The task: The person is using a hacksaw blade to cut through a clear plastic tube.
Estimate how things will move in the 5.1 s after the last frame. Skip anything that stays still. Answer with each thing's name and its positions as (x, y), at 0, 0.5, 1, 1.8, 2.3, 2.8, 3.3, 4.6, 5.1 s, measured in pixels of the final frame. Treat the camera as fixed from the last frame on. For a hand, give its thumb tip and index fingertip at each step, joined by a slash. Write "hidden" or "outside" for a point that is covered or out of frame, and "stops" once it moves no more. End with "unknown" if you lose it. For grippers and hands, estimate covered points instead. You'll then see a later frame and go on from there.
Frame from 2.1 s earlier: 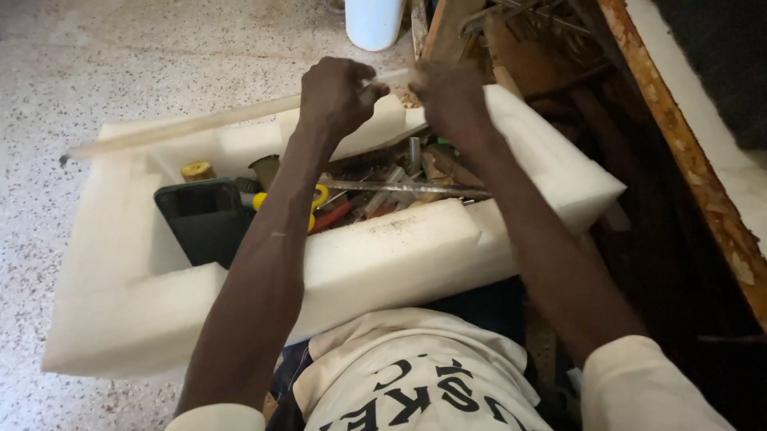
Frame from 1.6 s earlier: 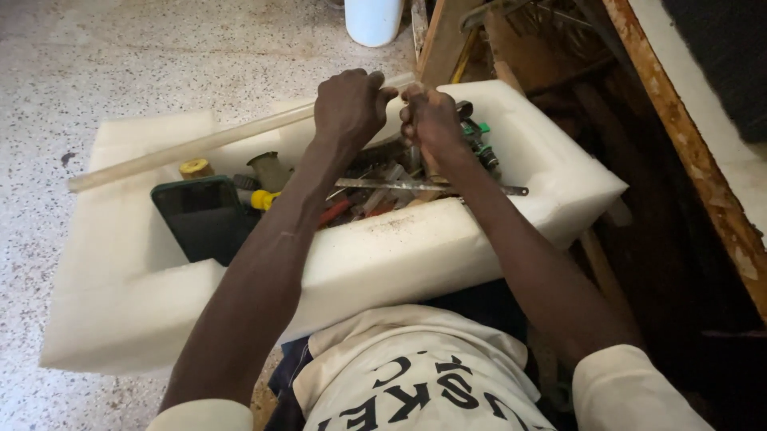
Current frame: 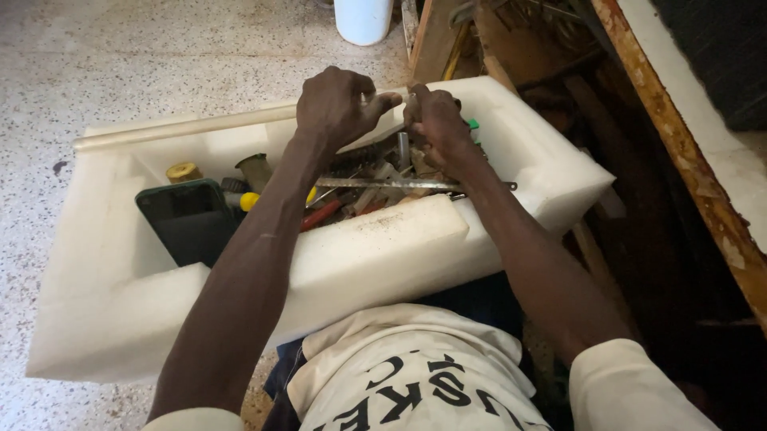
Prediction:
clear plastic tube: (243, 119) (210, 111) (204, 97) (264, 123) (255, 131) (251, 129) (257, 127) (267, 139) (272, 138)
hacksaw blade: (415, 183) (415, 183) (415, 183) (415, 183) (415, 183) (433, 173) (413, 87) (381, 115) (396, 124)
left hand: (402, 95)/(373, 107) (398, 113)/(353, 126) (390, 120)/(355, 125) (365, 100)/(368, 99) (352, 101)/(344, 113) (358, 104)/(345, 110) (351, 108)/(343, 115) (359, 109)/(351, 105) (362, 108)/(351, 112)
right hand: (410, 85)/(406, 123) (409, 87)/(419, 125) (404, 102)/(421, 120) (414, 89)/(408, 71) (416, 143)/(409, 154) (452, 183)/(444, 168) (442, 107)/(432, 126) (396, 130)/(390, 117) (406, 133)/(396, 113)

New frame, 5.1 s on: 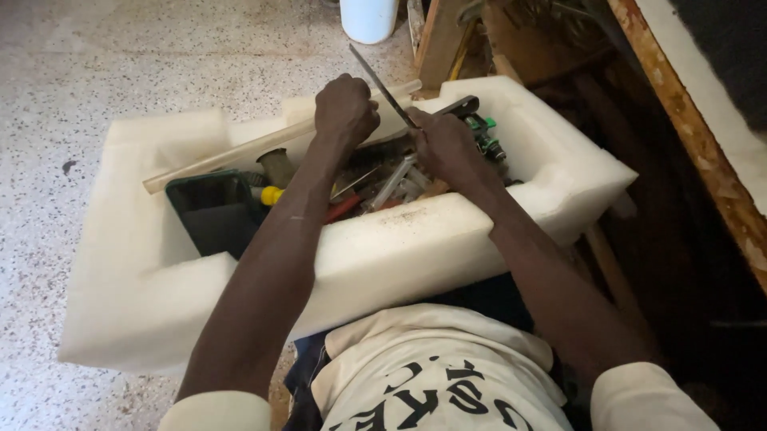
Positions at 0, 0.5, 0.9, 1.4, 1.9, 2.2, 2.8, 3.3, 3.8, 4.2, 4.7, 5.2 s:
hacksaw blade: (409, 121) (399, 121) (408, 128) (396, 115) (394, 115) (410, 130) (387, 109) (422, 135) (416, 132) (400, 121) (392, 114) (418, 136)
right hand: (418, 130)/(408, 110) (407, 129)/(392, 105) (412, 129)/(394, 106) (395, 112)/(376, 102) (405, 119)/(375, 95) (423, 136)/(398, 105) (384, 104)/(382, 114) (426, 134)/(405, 111) (416, 130)/(389, 104) (408, 125)/(382, 91) (392, 108)/(371, 94) (425, 136)/(398, 113)

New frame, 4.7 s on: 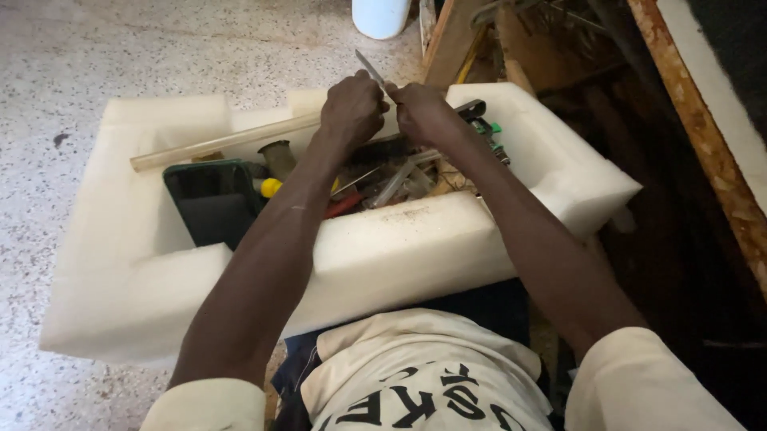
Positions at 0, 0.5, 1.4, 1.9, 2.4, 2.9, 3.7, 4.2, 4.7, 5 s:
hacksaw blade: (405, 111) (432, 136) (419, 134) (420, 144) (410, 115) (433, 135) (414, 119) (405, 115) (423, 131) (438, 140)
right hand: (406, 106)/(385, 90) (441, 136)/(414, 110) (431, 140)/(403, 100) (412, 133)/(403, 110) (425, 135)/(400, 90) (436, 135)/(413, 108) (418, 115)/(399, 94) (406, 111)/(388, 90) (414, 122)/(423, 159) (440, 141)/(415, 113)

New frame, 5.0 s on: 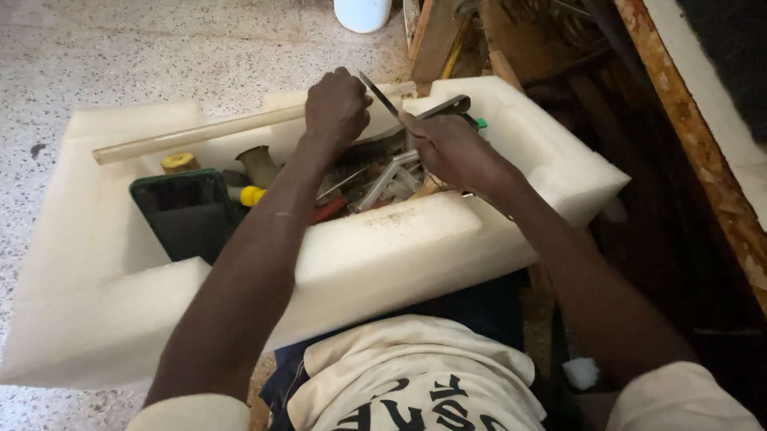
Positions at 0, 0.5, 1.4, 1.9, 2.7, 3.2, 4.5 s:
hacksaw blade: (423, 138) (425, 136) (387, 110) (429, 143) (401, 117) (421, 139) (389, 112)
right hand: (425, 139)/(398, 111) (424, 131)/(399, 105) (389, 112)/(372, 87) (433, 150)/(404, 114) (406, 119)/(382, 94) (425, 135)/(398, 108) (394, 105)/(371, 86)

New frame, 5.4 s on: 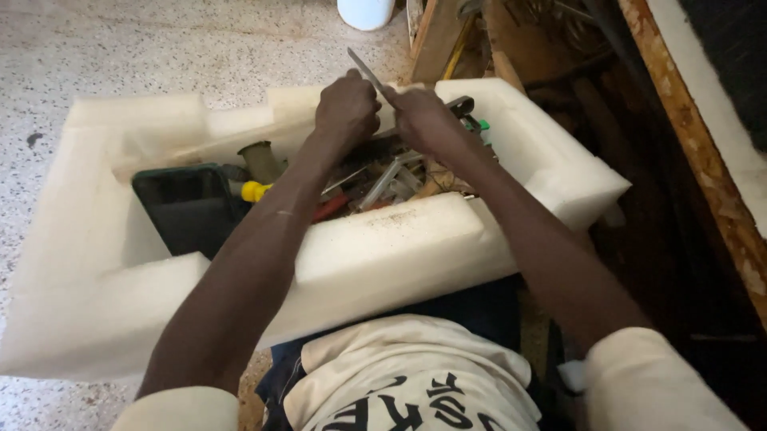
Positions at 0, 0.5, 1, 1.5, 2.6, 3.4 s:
clear plastic tube: (271, 128) (272, 127) (272, 127) (274, 147) (288, 140) (288, 142)
hacksaw blade: (401, 113) (402, 104) (434, 150) (430, 188) (426, 122) (421, 116)
white foam box of tools: (313, 215) (313, 215) (313, 215) (337, 228) (327, 222) (327, 222)
left hand: (373, 112)/(371, 106) (377, 105)/(367, 100) (372, 109)/(378, 96) (380, 113)/(377, 107) (390, 117)/(380, 111) (395, 122)/(376, 114)
right hand: (411, 112)/(381, 82) (398, 106)/(386, 77) (450, 178)/(433, 189) (455, 233)/(442, 246) (419, 125)/(404, 97) (425, 128)/(418, 122)

